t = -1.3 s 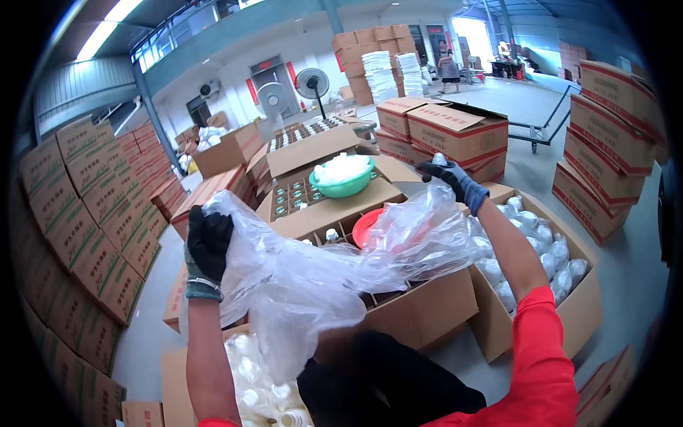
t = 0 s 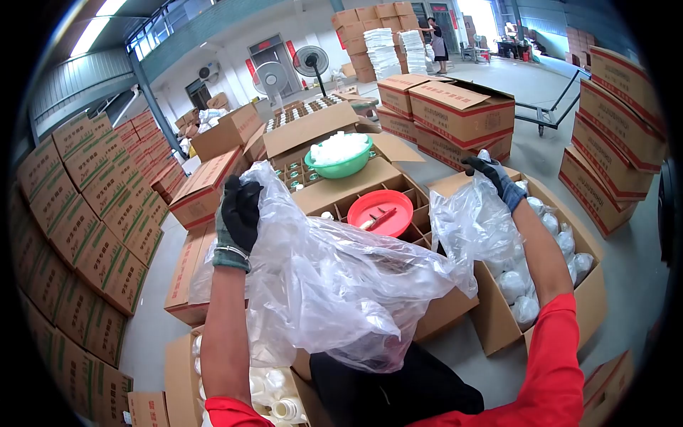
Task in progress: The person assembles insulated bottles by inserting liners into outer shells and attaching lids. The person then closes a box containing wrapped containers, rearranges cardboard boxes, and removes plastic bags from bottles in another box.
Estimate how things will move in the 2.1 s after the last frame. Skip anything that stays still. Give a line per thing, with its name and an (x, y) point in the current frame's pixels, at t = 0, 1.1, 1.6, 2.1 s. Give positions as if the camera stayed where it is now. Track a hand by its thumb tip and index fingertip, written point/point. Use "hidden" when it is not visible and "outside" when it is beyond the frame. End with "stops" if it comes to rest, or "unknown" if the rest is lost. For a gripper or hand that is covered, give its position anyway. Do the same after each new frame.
large clear plastic bag: (347, 278) (319, 406) (338, 380) (308, 394)
left hand: (231, 183)/(239, 183) (272, 335)/(267, 341) (355, 399)/(353, 381) (309, 370)/(317, 365)
right hand: (470, 160)/(467, 162) (387, 305)/(382, 298) (352, 279)/(350, 275) (348, 368)/(341, 349)

